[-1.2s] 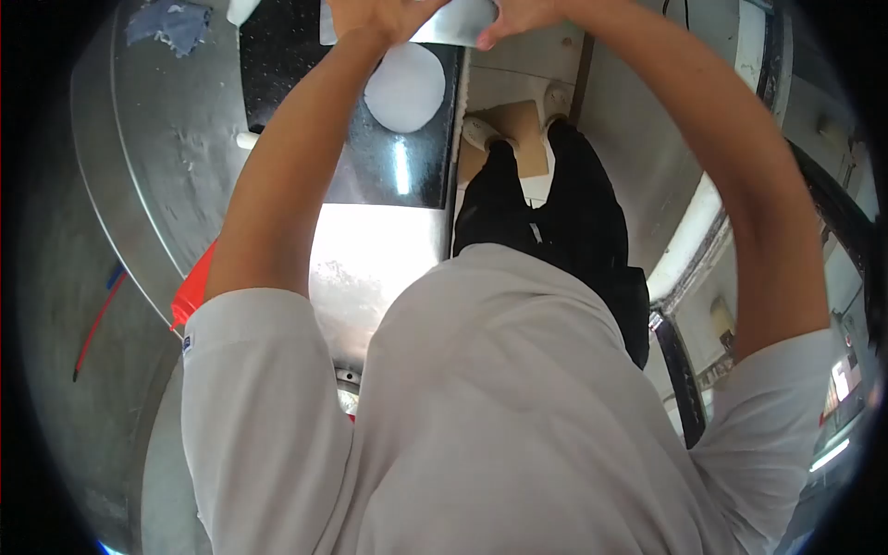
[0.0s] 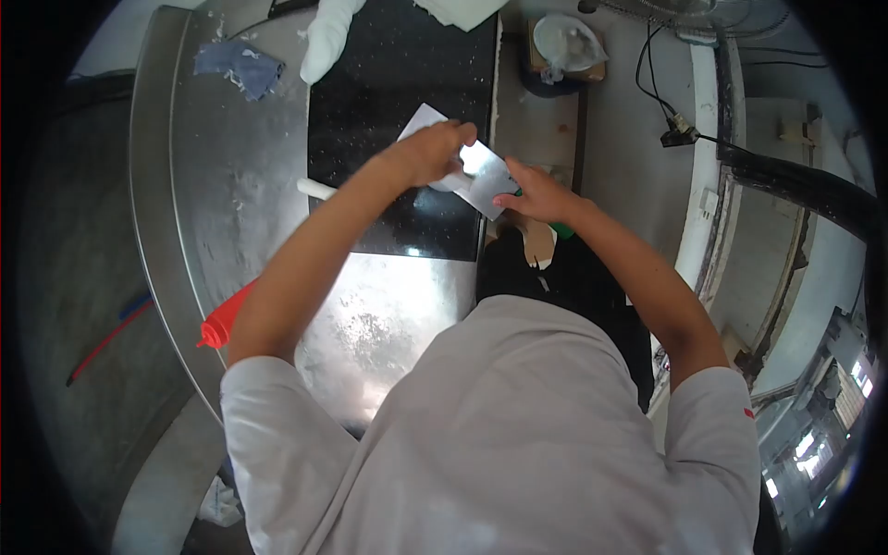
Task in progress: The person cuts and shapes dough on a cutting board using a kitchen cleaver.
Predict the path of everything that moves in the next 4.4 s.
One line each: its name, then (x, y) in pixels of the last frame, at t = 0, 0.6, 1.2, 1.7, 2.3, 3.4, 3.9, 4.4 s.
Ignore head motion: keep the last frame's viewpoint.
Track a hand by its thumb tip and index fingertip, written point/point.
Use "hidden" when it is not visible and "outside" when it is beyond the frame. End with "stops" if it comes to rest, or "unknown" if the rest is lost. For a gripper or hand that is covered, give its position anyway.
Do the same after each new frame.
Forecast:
cleaver with green handle: (475, 169) (483, 101) (462, 174) (426, 120) (348, 135) (491, 84) (529, 71) (494, 9)
round dough wrapper: (447, 179) (448, 168) (372, 114) (314, 81) hidden hidden hidden hidden
left hand: (452, 168)/(466, 145) (438, 160)/(430, 151) (369, 105)/(353, 92) (300, 78)/(280, 94) (360, 208)/(342, 216) (447, 177)/(436, 162) (448, 162)/(429, 123) (500, 117)/(445, 79)
right hand: (494, 200)/(506, 176) (507, 145)/(524, 128) (506, 197)/(512, 170) (479, 110)/(474, 93) (383, 95)/(378, 86) (535, 119)/(542, 103) (560, 107)/(567, 101) (517, 17)/(526, 33)

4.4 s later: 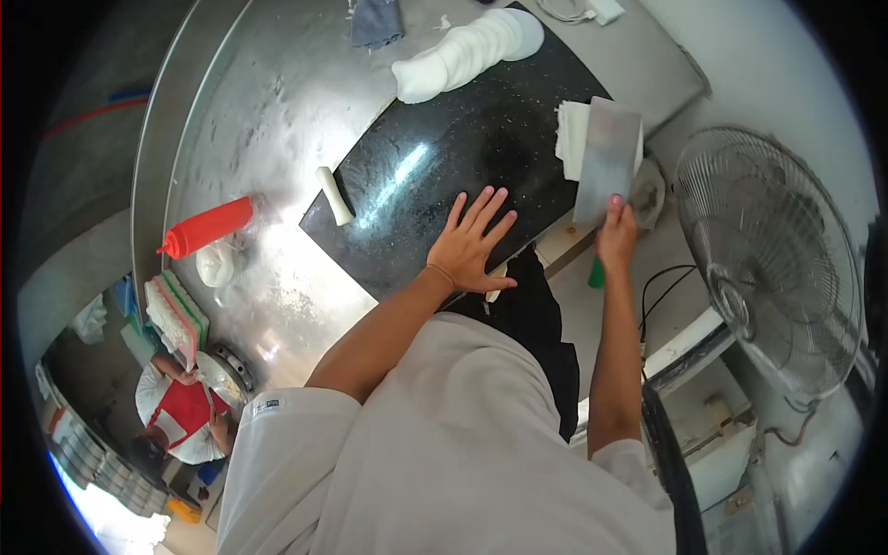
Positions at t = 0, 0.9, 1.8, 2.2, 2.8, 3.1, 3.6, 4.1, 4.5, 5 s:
cleaver with green handle: (609, 166) (582, 292) (485, 248) (482, 287) (501, 262) (497, 265) (480, 262) (521, 211) (493, 266) (433, 332)
small dough piece / round wrapper: (452, 271) (456, 273) (456, 273) (456, 273) (456, 273) (456, 273) (456, 273) (456, 273) (459, 273) (461, 244)
left hand: (515, 277)/(509, 206) (516, 227)/(488, 167) (510, 249)/(524, 187) (502, 296)/(538, 245) (525, 263)/(546, 203) (525, 254)/(546, 196) (507, 252)/(538, 202) (534, 204)/(557, 155) (463, 261)/(489, 261) (461, 224)/(470, 213)
right hand: (615, 196)/(608, 206) (574, 319)/(570, 334) (486, 290)/(518, 264) (472, 324)/(513, 301) (505, 303)/(537, 265) (498, 305)/(528, 265) (482, 300)/(512, 266) (531, 235)/(552, 206) (482, 296)/(503, 273) (453, 367)/(467, 350)

